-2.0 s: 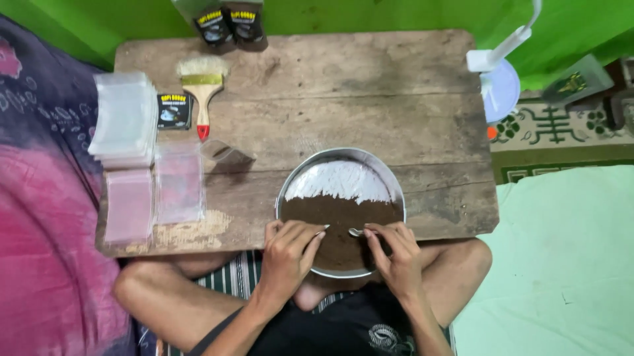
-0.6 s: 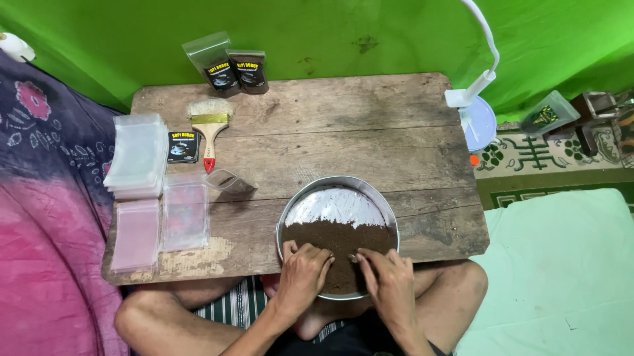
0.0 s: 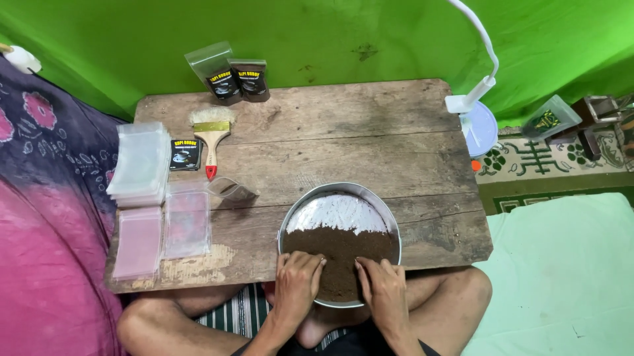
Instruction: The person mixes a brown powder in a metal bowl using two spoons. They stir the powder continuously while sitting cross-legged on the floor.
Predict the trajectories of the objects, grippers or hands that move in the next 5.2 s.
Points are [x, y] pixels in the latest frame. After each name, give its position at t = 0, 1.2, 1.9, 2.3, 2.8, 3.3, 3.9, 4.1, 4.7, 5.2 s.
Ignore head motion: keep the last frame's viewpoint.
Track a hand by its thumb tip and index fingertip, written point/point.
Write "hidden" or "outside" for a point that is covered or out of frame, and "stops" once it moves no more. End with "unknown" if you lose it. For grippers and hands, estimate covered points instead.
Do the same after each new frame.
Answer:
small metal spoon: [323, 261] [329, 263] [300, 264] [324, 267] [320, 263] [317, 252] [320, 261] [302, 248] [319, 247] [320, 246]
small metal spoon: [358, 263] [354, 269] [385, 269] [364, 269] [356, 265] [350, 266] [342, 263] [367, 256] [346, 266] [342, 260]
left hand: [322, 264]/[322, 256] [325, 266]/[330, 258] [297, 267]/[296, 260] [323, 269]/[324, 263] [319, 266]/[320, 259] [319, 256]/[320, 251] [318, 262]/[320, 258] [302, 251]/[303, 245] [317, 250]/[320, 242] [316, 249]/[320, 247]
right hand: [359, 269]/[358, 259] [355, 277]/[355, 268] [392, 271]/[394, 260] [367, 270]/[368, 260] [356, 267]/[356, 256] [353, 260]/[353, 252] [341, 266]/[339, 258] [375, 254]/[375, 243] [347, 272]/[345, 261] [346, 266]/[343, 253]

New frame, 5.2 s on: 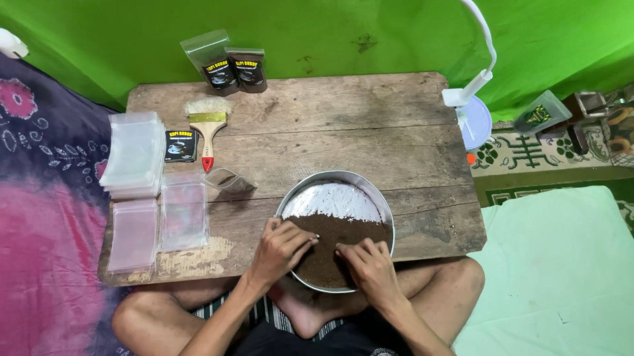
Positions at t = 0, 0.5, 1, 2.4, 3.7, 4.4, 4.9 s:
small metal spoon: [316, 237] [326, 252] [317, 244] [306, 241] [313, 246] [315, 253] [308, 245]
small metal spoon: [339, 251] [357, 240] [347, 256] [373, 240] [356, 245] [351, 251] [349, 253]
left hand: [313, 241]/[316, 238] [323, 253]/[328, 247] [317, 246]/[317, 241] [303, 244]/[306, 237] [311, 252]/[313, 246] [311, 257]/[315, 249] [306, 249]/[307, 244]
right hand: [342, 257]/[339, 244] [362, 241]/[363, 230] [356, 259]/[353, 246] [380, 244]/[381, 231] [357, 249]/[357, 234] [355, 253]/[353, 240] [356, 252]/[354, 239]

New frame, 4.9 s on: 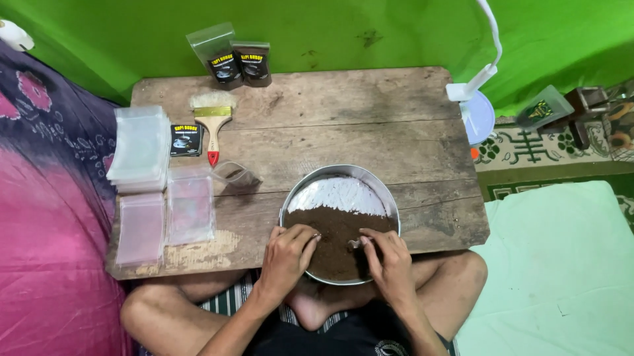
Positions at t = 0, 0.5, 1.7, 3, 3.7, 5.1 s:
small metal spoon: [317, 235] [329, 242] [332, 248] [324, 263] [316, 258] [317, 240]
small metal spoon: [357, 243] [345, 249] [355, 263] [358, 256] [348, 254] [353, 243]
left hand: [315, 239]/[316, 234] [325, 247]/[329, 244] [328, 253]/[332, 250] [322, 264]/[325, 262] [313, 261]/[316, 253] [315, 245]/[317, 241]
right hand: [364, 243]/[363, 230] [349, 251]/[345, 248] [362, 270]/[355, 266] [365, 259]/[361, 258] [353, 259]/[350, 248] [363, 245]/[360, 244]

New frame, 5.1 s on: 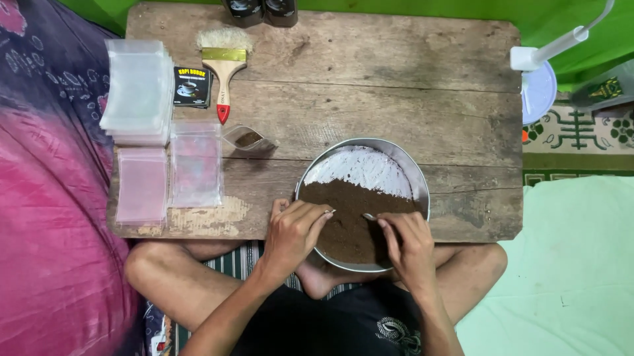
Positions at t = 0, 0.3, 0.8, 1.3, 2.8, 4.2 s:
small metal spoon: [331, 211] [334, 199] [338, 194] [338, 192] [338, 196] [328, 197]
small metal spoon: [371, 218] [369, 198] [356, 191] [355, 191] [361, 194] [359, 212]
left hand: [327, 216]/[331, 211] [330, 202]/[335, 198] [336, 197]/[339, 194] [337, 194]/[338, 192] [337, 197]/[338, 194] [327, 198]/[331, 195]
right hand: [382, 221]/[378, 219] [376, 203]/[371, 199] [367, 197]/[360, 192] [365, 194]/[360, 191] [368, 196]/[364, 192] [365, 223]/[359, 216]

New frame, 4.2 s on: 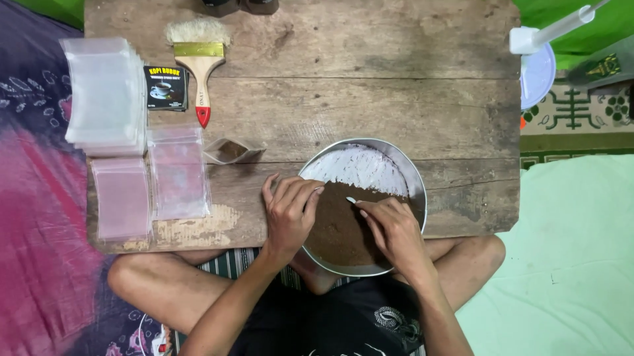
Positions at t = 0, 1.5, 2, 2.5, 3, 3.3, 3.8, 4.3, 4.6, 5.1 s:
small metal spoon: [321, 187] [335, 221] [339, 227] [334, 223] [341, 226] [342, 225] [349, 234] [336, 220] [340, 224] [342, 222]
small metal spoon: [354, 201] [372, 228] [366, 229] [365, 222] [380, 232] [386, 221] [367, 233] [396, 230] [381, 227] [367, 227]
left hand: [319, 188]/[324, 185] [332, 226]/[334, 222] [335, 231]/[337, 227] [335, 223]/[335, 221] [333, 232]/[337, 228] [335, 232]/[338, 227] [346, 232]/[346, 232] [333, 222]/[333, 220] [340, 226]/[340, 224] [342, 227]/[343, 223]
right hand: [361, 212]/[354, 206] [380, 236]/[373, 229] [371, 233]/[367, 228] [369, 225]/[364, 220] [394, 238]/[393, 230] [398, 230]/[395, 222] [372, 239]/[369, 235] [406, 234]/[401, 228] [392, 233]/[387, 227] [377, 234]/[373, 228]

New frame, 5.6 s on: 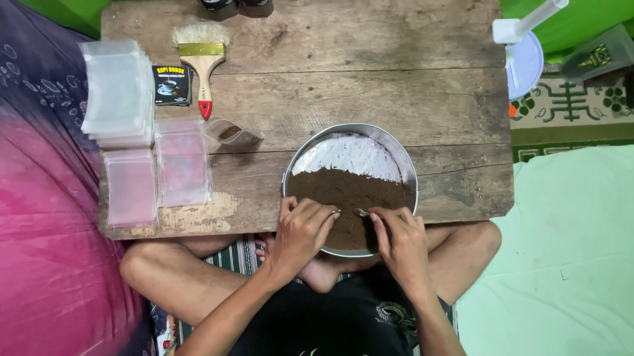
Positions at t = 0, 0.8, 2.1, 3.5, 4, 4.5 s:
small metal spoon: [337, 212] [330, 218] [360, 219] [328, 210] [328, 208] [334, 212]
small metal spoon: [363, 213] [350, 218] [380, 218] [348, 208] [345, 203] [353, 207]
left hand: [336, 214]/[338, 212] [326, 220]/[331, 217] [359, 218]/[359, 219] [325, 211]/[328, 209] [325, 208]/[328, 207] [331, 213]/[334, 212]
right hand: [374, 217]/[368, 213] [353, 228]/[348, 224] [386, 223]/[380, 218] [355, 219]/[349, 213] [353, 211]/[347, 206] [359, 216]/[355, 211]

